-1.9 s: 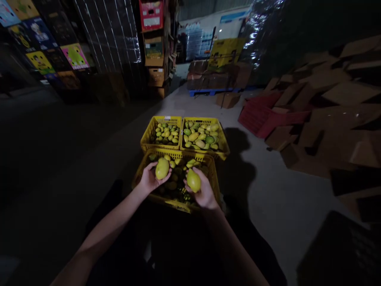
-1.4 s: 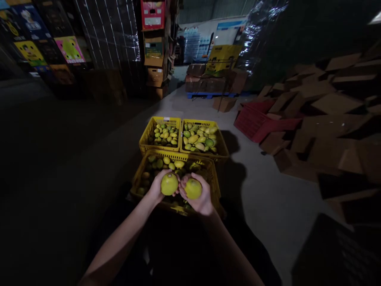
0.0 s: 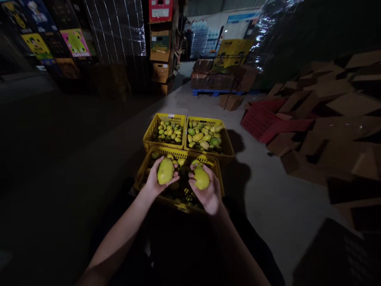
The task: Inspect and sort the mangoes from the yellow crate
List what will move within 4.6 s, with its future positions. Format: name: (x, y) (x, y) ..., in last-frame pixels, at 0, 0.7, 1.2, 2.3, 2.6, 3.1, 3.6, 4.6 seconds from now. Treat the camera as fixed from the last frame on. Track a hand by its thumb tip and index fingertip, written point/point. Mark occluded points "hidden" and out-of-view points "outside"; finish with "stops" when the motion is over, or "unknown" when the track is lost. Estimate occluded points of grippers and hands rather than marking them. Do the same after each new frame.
yellow mango: (201, 178) (194, 176) (199, 177) (186, 179) (187, 176) (184, 175) (190, 172) (193, 183)
right hand: (203, 167)/(199, 165) (200, 167)/(196, 167) (203, 165)/(198, 165) (189, 168)/(184, 170) (190, 169)/(186, 171) (183, 171)/(185, 167) (182, 173)/(184, 163) (194, 169)/(192, 174)

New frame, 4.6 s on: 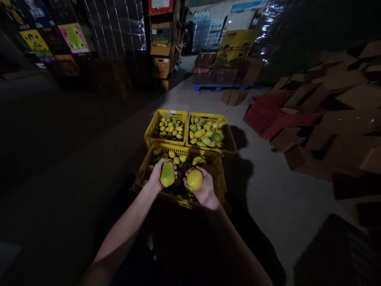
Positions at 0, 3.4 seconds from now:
yellow mango: (195, 180) (198, 173)
right hand: (195, 166)/(193, 171) (189, 180)/(201, 166)

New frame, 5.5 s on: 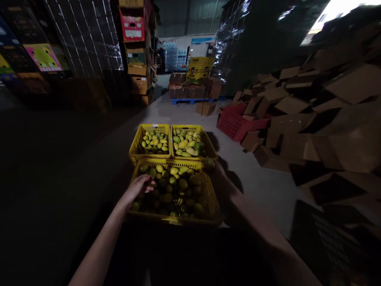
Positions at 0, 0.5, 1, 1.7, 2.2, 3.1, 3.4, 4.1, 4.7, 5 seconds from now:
yellow-green mango: hidden hidden hidden (141, 183) (144, 182) (147, 184) (145, 183) (149, 180) (160, 179) (158, 182)
large green mango: hidden hidden hidden hidden hidden hidden hidden (173, 185) (181, 179) (174, 184)
left hand: (151, 176)/(153, 179) (154, 180)/(154, 184) (157, 179)/(158, 182) (137, 176)/(142, 173) (140, 175)/(145, 172) (144, 176)/(149, 174) (141, 175)/(147, 173) (146, 171)/(151, 170) (153, 169)/(161, 169) (153, 167)/(164, 168)

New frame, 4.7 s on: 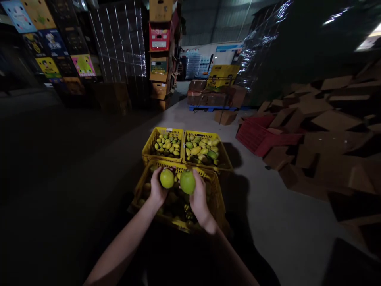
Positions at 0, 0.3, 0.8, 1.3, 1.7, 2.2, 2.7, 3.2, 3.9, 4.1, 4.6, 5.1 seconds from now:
yellow-green mango: (167, 179) (165, 180) (168, 175) (165, 175) (165, 180) (162, 174) (162, 176) (161, 175) (163, 181) (163, 181) (164, 173) (166, 170)
large green mango: (188, 182) (180, 185) (183, 181) (190, 185) (190, 188) (192, 183) (188, 185) (189, 185) (187, 186) (186, 187) (185, 178) (187, 178)
right hand: (192, 173)/(188, 172) (186, 175)/(180, 174) (186, 173)/(183, 174) (194, 171)/(186, 173) (192, 172)/(182, 176) (195, 171)/(189, 174) (191, 175)/(189, 176) (194, 176)/(190, 177) (191, 172)/(182, 176) (189, 172)/(182, 177) (190, 173)/(187, 170) (184, 175)/(186, 171)

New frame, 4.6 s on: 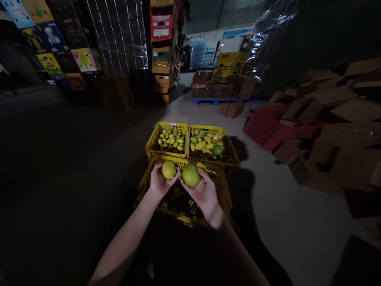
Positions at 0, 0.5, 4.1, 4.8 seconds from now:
left hand: (164, 164)/(171, 161) (172, 161)/(171, 162) (167, 192)/(163, 189) (167, 168)/(169, 170)
right hand: (197, 170)/(193, 167) (190, 172)/(192, 168) (198, 211)/(199, 209) (183, 172)/(181, 177)

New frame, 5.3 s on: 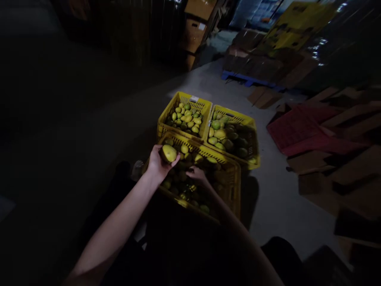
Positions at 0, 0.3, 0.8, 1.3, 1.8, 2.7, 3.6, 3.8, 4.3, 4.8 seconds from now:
small yellow mango: (169, 153) (164, 153) (176, 150) (217, 159) (227, 168) (200, 162) (195, 162) (199, 154) (202, 159) (203, 164)
green mango: hidden hidden (198, 156) (264, 184) (262, 181) (232, 180) (228, 177) (234, 172) (231, 174) (234, 173)
left hand: (163, 145)/(169, 145) (159, 146)/(162, 146) (172, 144)/(179, 147) (225, 172)/(215, 150) (233, 180)/(227, 157) (201, 150)/(207, 163) (194, 151)/(199, 161) (206, 160)/(196, 145) (209, 167)/(200, 150) (208, 172)/(206, 155)
right hand: (188, 171)/(189, 168) (182, 169)/(182, 163) (192, 159)/(196, 153) (257, 192)/(272, 178) (248, 184)/(275, 176) (250, 172)/(226, 178) (241, 176)/(229, 168) (227, 175)/(240, 165) (221, 176)/(236, 166) (222, 174)/(244, 168)

